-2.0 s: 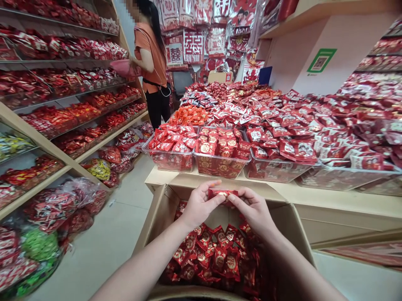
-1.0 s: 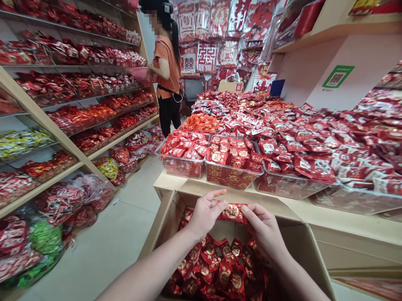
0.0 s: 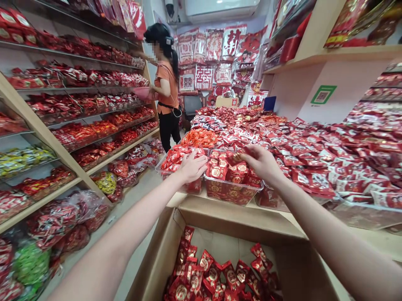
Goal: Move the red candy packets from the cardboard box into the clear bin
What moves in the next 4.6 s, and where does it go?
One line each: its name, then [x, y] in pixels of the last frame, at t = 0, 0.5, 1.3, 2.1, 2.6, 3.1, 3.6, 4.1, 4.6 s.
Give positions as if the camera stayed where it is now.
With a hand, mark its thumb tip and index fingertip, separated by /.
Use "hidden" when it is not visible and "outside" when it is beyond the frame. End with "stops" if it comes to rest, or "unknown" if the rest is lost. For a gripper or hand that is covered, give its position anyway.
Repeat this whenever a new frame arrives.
red candy packet: [237, 157] [214, 154] [213, 161] hidden hidden hidden hidden hidden hidden
red candy packet: hidden hidden hidden hidden hidden [244, 236] [245, 235] [256, 163] [223, 154]
left hand: [207, 166]/[210, 160] [205, 167]/[207, 163] [206, 167]/[208, 163] [212, 162]/[215, 153] [250, 251]/[263, 252] [240, 227]/[244, 226] [246, 229]/[244, 224] [221, 169]/[226, 162] [213, 161]/[221, 154]
right hand: [240, 156]/[241, 152] [215, 154]/[211, 154] [212, 155]/[211, 154] [236, 289]/[225, 270] outside/[226, 270] [248, 233]/[242, 229] [252, 228]/[250, 228] [258, 160]/[255, 163] [224, 152]/[225, 154]

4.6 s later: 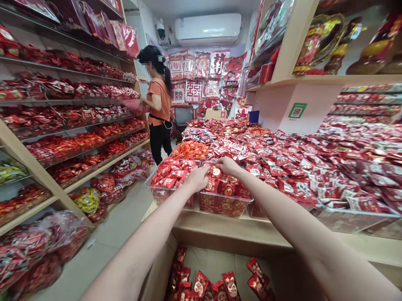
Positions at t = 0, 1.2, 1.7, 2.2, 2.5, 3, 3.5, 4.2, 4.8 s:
red candy packet: hidden hidden hidden [219, 296] [235, 244] [236, 240] [228, 244] [234, 247] [236, 246]
left hand: [206, 175]/[213, 167] [213, 173]/[215, 166] [235, 273]/[247, 267] [226, 269]/[229, 256] [237, 259]/[239, 245] [240, 254]/[234, 226] [234, 244]/[234, 243] [234, 240]/[236, 239] [232, 237]/[233, 238]
right hand: [216, 166]/[216, 166] [233, 298]/[225, 278] unknown

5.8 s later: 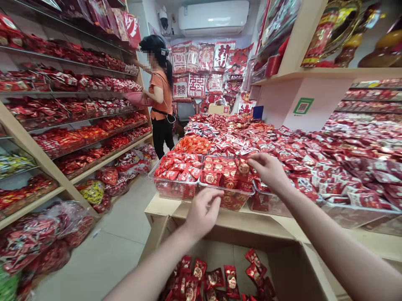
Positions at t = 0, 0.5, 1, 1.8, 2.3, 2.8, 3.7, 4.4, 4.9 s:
red candy packet: [243, 166] [229, 159] hidden hidden hidden hidden hidden hidden hidden
red candy packet: hidden hidden hidden hidden hidden hidden [241, 231] [234, 231] [231, 231]
left hand: [220, 199]/[225, 194] [225, 172]/[225, 165] [232, 177]/[231, 168] [228, 175]/[229, 166] [233, 255]/[246, 256] [230, 243]/[239, 244] [244, 240]/[240, 238] [233, 228]/[234, 230] [231, 226]/[231, 227]
right hand: [248, 162]/[247, 162] [231, 161]/[230, 163] [230, 164]/[230, 165] [229, 276]/[219, 254] outside outside [245, 224]/[246, 231] [241, 229]/[237, 236] [240, 230]/[237, 229]

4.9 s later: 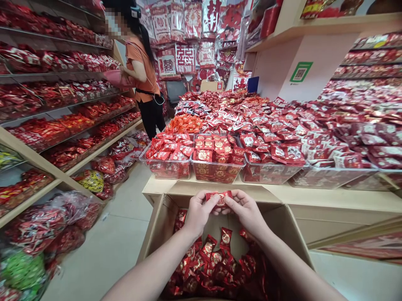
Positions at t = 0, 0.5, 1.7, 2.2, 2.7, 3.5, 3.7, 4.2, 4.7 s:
red candy packet: [219, 199] [239, 128] [231, 137] [232, 138] [233, 137] [220, 127] [228, 132] [242, 129] [233, 134]
left hand: [219, 195]/[219, 196] [217, 147]/[218, 137] [227, 153]/[227, 144] [226, 153]/[227, 144] [226, 153]/[226, 144] [229, 131]/[217, 120] [231, 129]/[227, 123] [223, 133]/[228, 126] [232, 148]/[233, 142]
right hand: [227, 197]/[225, 197] [243, 121]/[240, 123] [234, 141]/[235, 141] [237, 139]/[236, 140] [234, 141]/[235, 138] [225, 124]/[225, 127] [228, 125]/[229, 130] [244, 121]/[243, 123] [234, 133]/[234, 135]

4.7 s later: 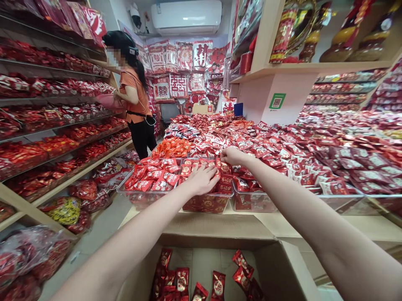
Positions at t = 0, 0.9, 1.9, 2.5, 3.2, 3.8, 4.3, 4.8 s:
red candy packet: hidden hidden hidden [202, 257] [206, 244] [202, 245] [174, 170] [183, 157]
left hand: [220, 179]/[221, 171] [207, 172]/[207, 168] unknown
right hand: [223, 160]/[222, 162] [227, 170]/[223, 171] outside [207, 271]/[204, 270] [215, 243]/[214, 245] [212, 248]/[210, 252] [214, 247]/[212, 250] [216, 246]/[214, 250]

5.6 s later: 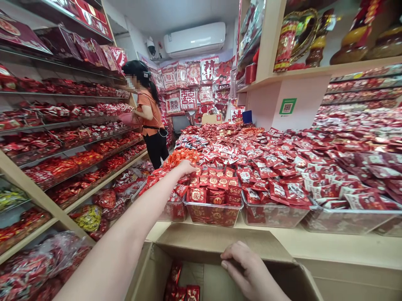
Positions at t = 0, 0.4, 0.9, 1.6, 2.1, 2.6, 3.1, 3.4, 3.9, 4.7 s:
red candy packet: hidden hidden hidden hidden [213, 265] [221, 271] [221, 260] [221, 233] [206, 169] [202, 171]
red candy packet: hidden hidden hidden hidden [203, 296] [203, 288] [206, 298] [199, 290] [205, 287] hidden
left hand: [198, 166]/[196, 169] [214, 187]/[217, 186] outside [215, 279]/[219, 267] [214, 276]/[211, 242] [210, 254]/[213, 258] [214, 265]/[217, 263] [211, 265]/[211, 270] [222, 280]/[222, 284] [188, 176]/[193, 175]
right hand: [226, 262]/[224, 265] [224, 274]/[219, 276] unknown

